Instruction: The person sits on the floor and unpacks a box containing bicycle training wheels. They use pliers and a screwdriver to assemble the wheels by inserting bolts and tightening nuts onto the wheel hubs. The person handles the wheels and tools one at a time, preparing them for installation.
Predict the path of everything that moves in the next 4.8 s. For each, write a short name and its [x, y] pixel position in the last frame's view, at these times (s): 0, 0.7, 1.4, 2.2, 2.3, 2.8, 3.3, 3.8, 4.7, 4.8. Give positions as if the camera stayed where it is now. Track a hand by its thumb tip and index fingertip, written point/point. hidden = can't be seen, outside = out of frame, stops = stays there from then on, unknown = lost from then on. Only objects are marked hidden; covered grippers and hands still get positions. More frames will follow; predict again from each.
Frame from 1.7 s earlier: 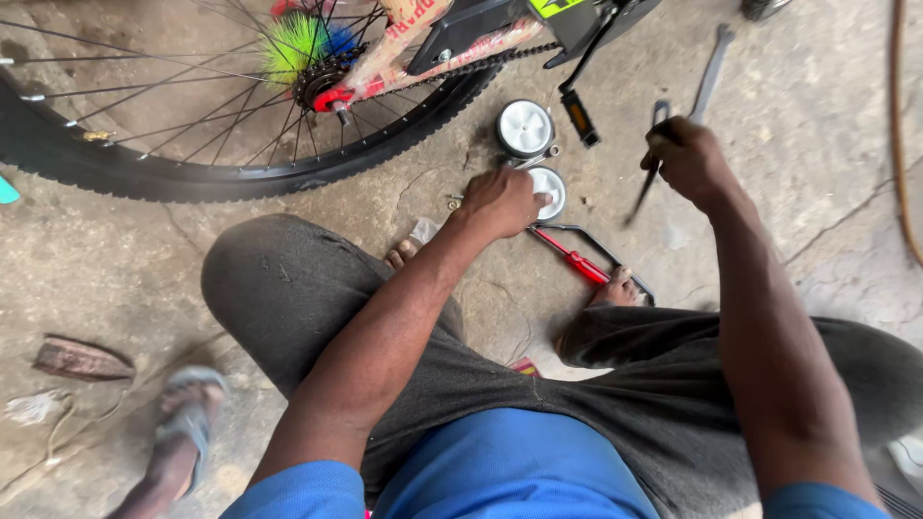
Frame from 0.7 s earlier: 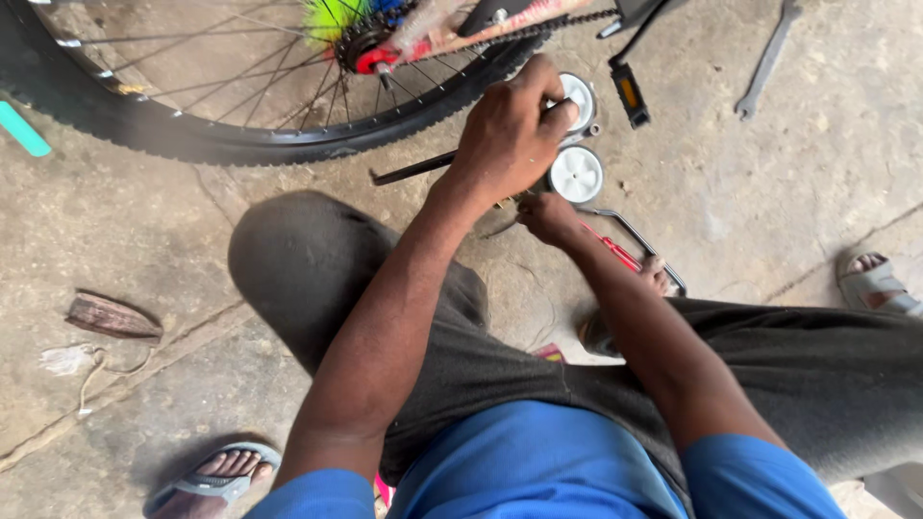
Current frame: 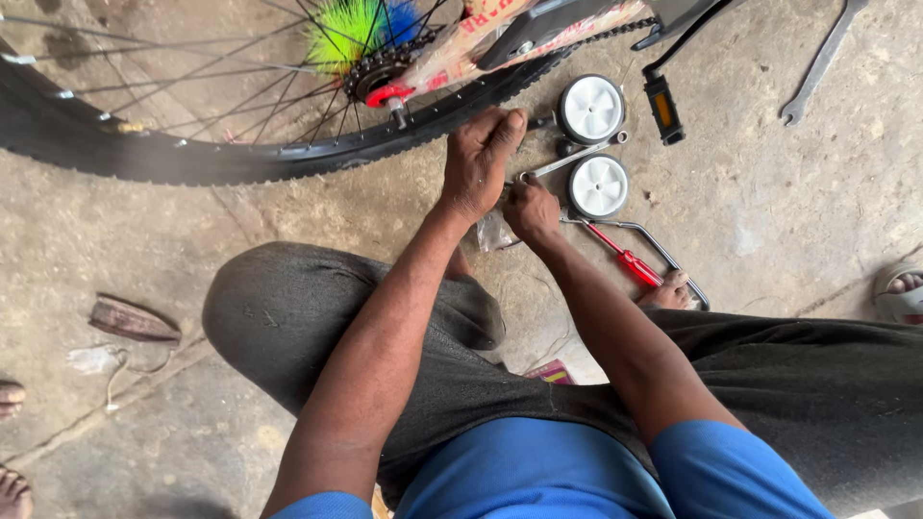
bent black metal bracket rod: [534, 124] [586, 145] [599, 149] [641, 150] [645, 150] [653, 142] [612, 128] [468, 194] [485, 269] [499, 256]
white training wheel with black tire: [597, 186] [597, 186] [597, 186] [585, 186] [586, 187] [587, 189] [586, 186] [672, 150] [637, 151] [634, 159]
left hand: [520, 113]/[523, 134] [565, 124]/[567, 150] [581, 135]/[577, 158] [626, 155]/[621, 144] [627, 156]/[616, 150] [631, 149]/[626, 150] [615, 135]/[612, 134] [612, 145]/[590, 153] [611, 146]/[600, 175] [609, 154]/[594, 187]
right hand: [512, 200]/[513, 194] [628, 170]/[640, 160] [613, 163]/[628, 147] [573, 224]/[575, 213] [582, 218]/[576, 211] [558, 226]/[575, 187] [569, 197]/[586, 178] [678, 183]/[695, 135] [668, 205]/[671, 153] [648, 208]/[686, 145]

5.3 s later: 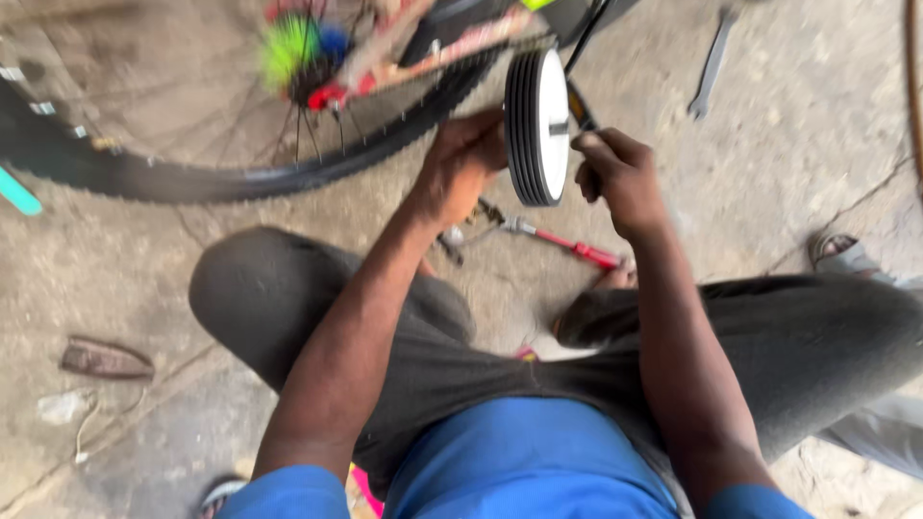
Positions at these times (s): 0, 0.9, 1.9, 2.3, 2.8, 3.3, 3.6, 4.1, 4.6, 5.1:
bent black metal bracket rod: [450, 248] [491, 178] [498, 155] [499, 124] hidden hidden hidden hidden hidden hidden
white training wheel with black tire: [538, 127] [478, 174] [488, 149] [488, 119] [505, 134] [490, 138] stops
small brass washer: hidden hidden hidden hidden [542, 160] [522, 147] [498, 144] stops
left hand: [510, 142]/[527, 148] [463, 154]/[475, 180] [448, 128]/[475, 123] [485, 135]/[471, 77] [496, 149]/[487, 104] [482, 150]/[477, 110] [481, 153]/[475, 114] [476, 152]/[468, 112] [478, 151]/[467, 103] [479, 155]/[466, 99]
right hand: [590, 144]/[578, 153] [455, 209]/[448, 198] [478, 219]/[481, 210] [515, 198]/[514, 196] [555, 144]/[544, 145] [531, 142]/[529, 135] [504, 141]/[510, 139] [505, 146]/[505, 135] [502, 144]/[499, 138] [531, 142]/[530, 133]

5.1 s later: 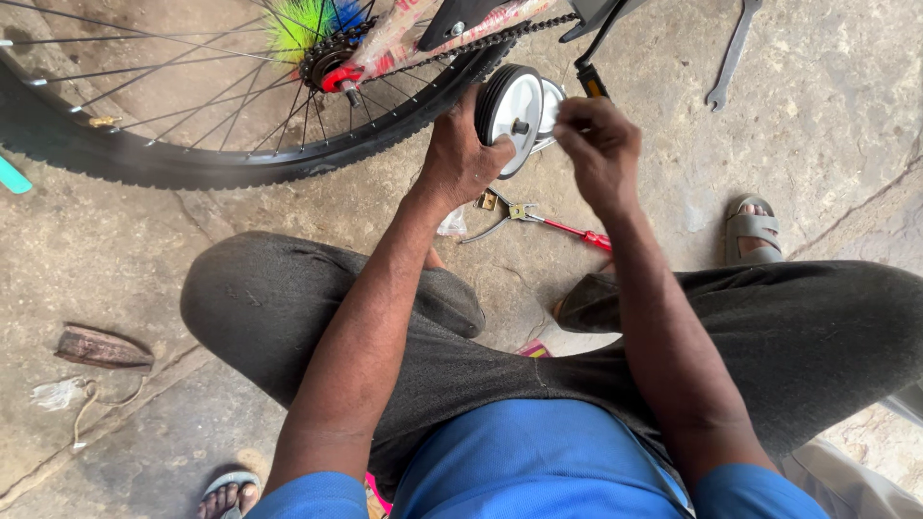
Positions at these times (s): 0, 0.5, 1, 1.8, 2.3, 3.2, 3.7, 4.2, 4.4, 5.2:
bent black metal bracket rod: hidden hidden hidden hidden hidden hidden hidden [477, 192] [495, 190] [503, 198]
white training wheel with black tire: [511, 121] [509, 117] [510, 119] [505, 116] [520, 125] [520, 124] [489, 112] [477, 127] [475, 139] [461, 152]
steel pliers: [513, 212] [513, 212] [513, 212] [513, 212] [513, 212] [513, 212] [513, 212] [509, 206] [517, 215] [547, 204]
small brass washer: [516, 127] [517, 122] [519, 125] [511, 120] [524, 132] [505, 122] [495, 117] [482, 131] [479, 143] [463, 156]
left hand: [502, 140]/[490, 81] [501, 138]/[490, 80] [502, 137]/[493, 82] [499, 137]/[489, 86] [506, 144]/[502, 100] [512, 144]/[506, 102] [489, 126]/[476, 82] [476, 122]/[461, 97] [477, 133]/[458, 108] [458, 153]/[454, 112]
right hand: [554, 129]/[554, 119] [526, 145]/[534, 118] [529, 139]/[526, 116] [533, 132]/[532, 139] [539, 115]/[540, 106] [522, 126]/[519, 120] [589, 129]/[582, 129] [504, 217]/[513, 207] [506, 234]/[510, 228] [540, 207]/[535, 200]

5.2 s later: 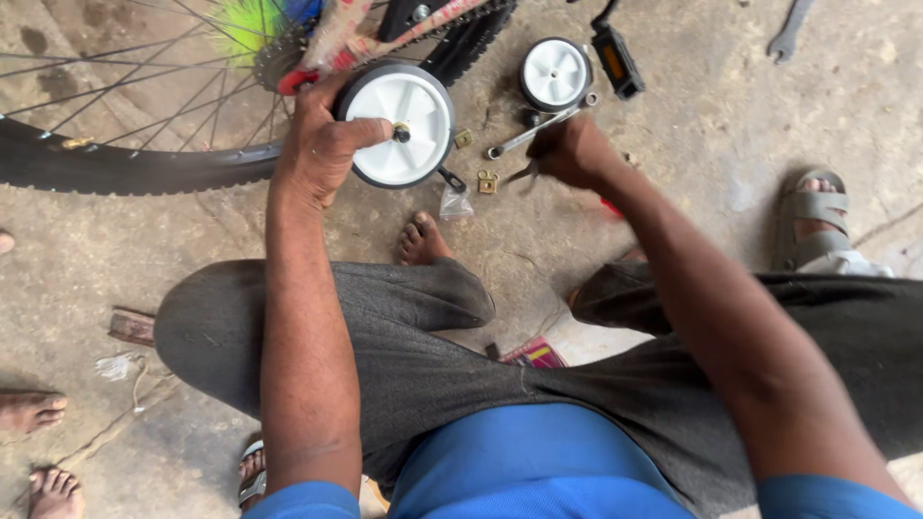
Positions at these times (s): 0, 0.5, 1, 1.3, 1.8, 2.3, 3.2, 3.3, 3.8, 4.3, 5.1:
bent black metal bracket rod: [448, 176] [453, 183] hidden hidden hidden hidden [459, 192] [461, 186] [460, 183] [450, 176] [445, 178]
white training wheel with black tire: [395, 127] [433, 112] [463, 132] [465, 134] [464, 134] [481, 136] [473, 127] [449, 115] [452, 101] [461, 95] [471, 93]
steel pliers: [528, 170] [536, 208] [506, 203] [500, 197] [500, 195] [521, 203] [558, 153] [565, 149] [541, 126] [513, 116] [500, 182]
small brass washer: [398, 131] [436, 118] [466, 141] [467, 143] [466, 142] [483, 145] [470, 122] [468, 120] [460, 107] [469, 101] [472, 93]
left hand: [383, 131]/[390, 78] [425, 120]/[426, 71] [455, 138]/[457, 103] [456, 140]/[455, 109] [456, 141]/[455, 113] [471, 140]/[470, 115] [466, 129]/[467, 100] [445, 121]/[449, 81] [449, 103]/[451, 65] [454, 95]/[453, 69] [469, 96]/[462, 76]
right hand: [537, 167]/[532, 159] [522, 213]/[512, 197] [520, 246]/[508, 235] [516, 238]/[497, 231] [524, 231]/[499, 231] [542, 236]/[515, 233] [581, 188]/[590, 148] [578, 210]/[574, 200] [597, 143]/[572, 84] [580, 107]/[574, 55] [531, 194]/[532, 236]

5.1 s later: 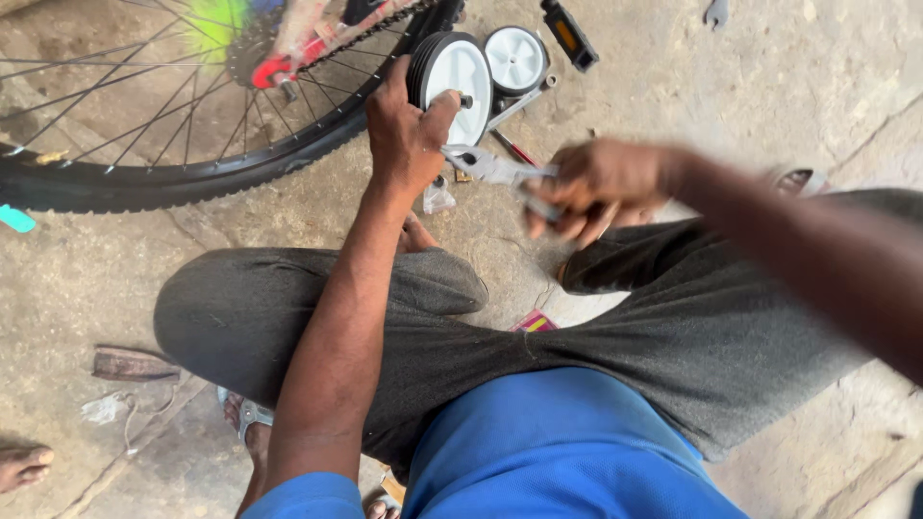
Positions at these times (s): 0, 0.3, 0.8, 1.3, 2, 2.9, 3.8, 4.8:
bent black metal bracket rod: [438, 178] [437, 179] [464, 282] hidden hidden [477, 287] hidden hidden
white training wheel with black tire: [453, 94] [450, 87] [546, 119] [657, 205] [654, 203] [594, 120] [605, 151] [593, 163]
steel pliers: [498, 170] [534, 173] [882, 121] [824, 163] [767, 180] [802, 137] [687, 150] [688, 153]
small brass washer: [455, 93] [456, 89] [540, 123] [652, 209] [655, 211] [598, 122] [611, 162] [599, 172]
left hand: [452, 96]/[442, 79] [446, 95]/[446, 63] [450, 41]/[524, 26] [602, 151]/[630, 169] [615, 171]/[661, 186] [542, 141]/[545, 103] [556, 167]/[598, 108] [548, 184]/[591, 123]
right hand: [525, 180]/[530, 221] [527, 227]/[525, 215] [772, 253]/[794, 94] outside/[866, 61] [834, 180]/[781, 92] [756, 232]/[715, 153] [760, 147]/[710, 58] [776, 140]/[717, 61]

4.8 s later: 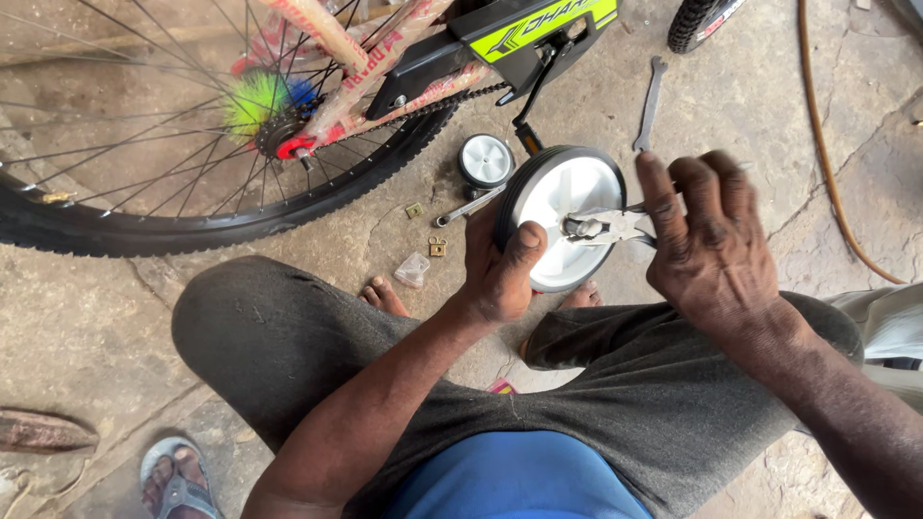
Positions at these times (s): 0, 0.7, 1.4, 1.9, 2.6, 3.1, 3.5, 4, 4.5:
bent black metal bracket rod: hidden [446, 300] [442, 315] [440, 323] hidden hidden [397, 218] [422, 200] [432, 184]
white training wheel with black tire: [562, 219] [554, 224] [513, 190] [494, 196] [434, 167] [448, 159] [483, 157] [518, 175] [525, 177]
steel pliers: [625, 225] [612, 229] [600, 219] [525, 289] [472, 338] stops
small brass washer: [567, 226] [559, 231] [519, 195] [496, 198] [441, 175] [454, 162] [490, 159] hidden hidden
small black hub cap: hidden hidden hidden hidden hidden hidden [558, 216] [532, 194] [545, 194]
left hand: [532, 230]/[558, 194] [534, 243]/[555, 195] [481, 221]/[488, 163] [437, 219]/[438, 188] [380, 205]/[400, 158] [406, 170]/[437, 147] [461, 173]/[479, 139] [525, 226]/[518, 166] [529, 248]/[529, 166]
right hand: [681, 220]/[640, 158] [665, 224]/[627, 174] [596, 265]/[604, 185] [524, 237]/[522, 226] [444, 236]/[453, 224] [455, 237]/[459, 219] [544, 232]/[554, 200] [521, 224]/[539, 175] [529, 220]/[555, 177]

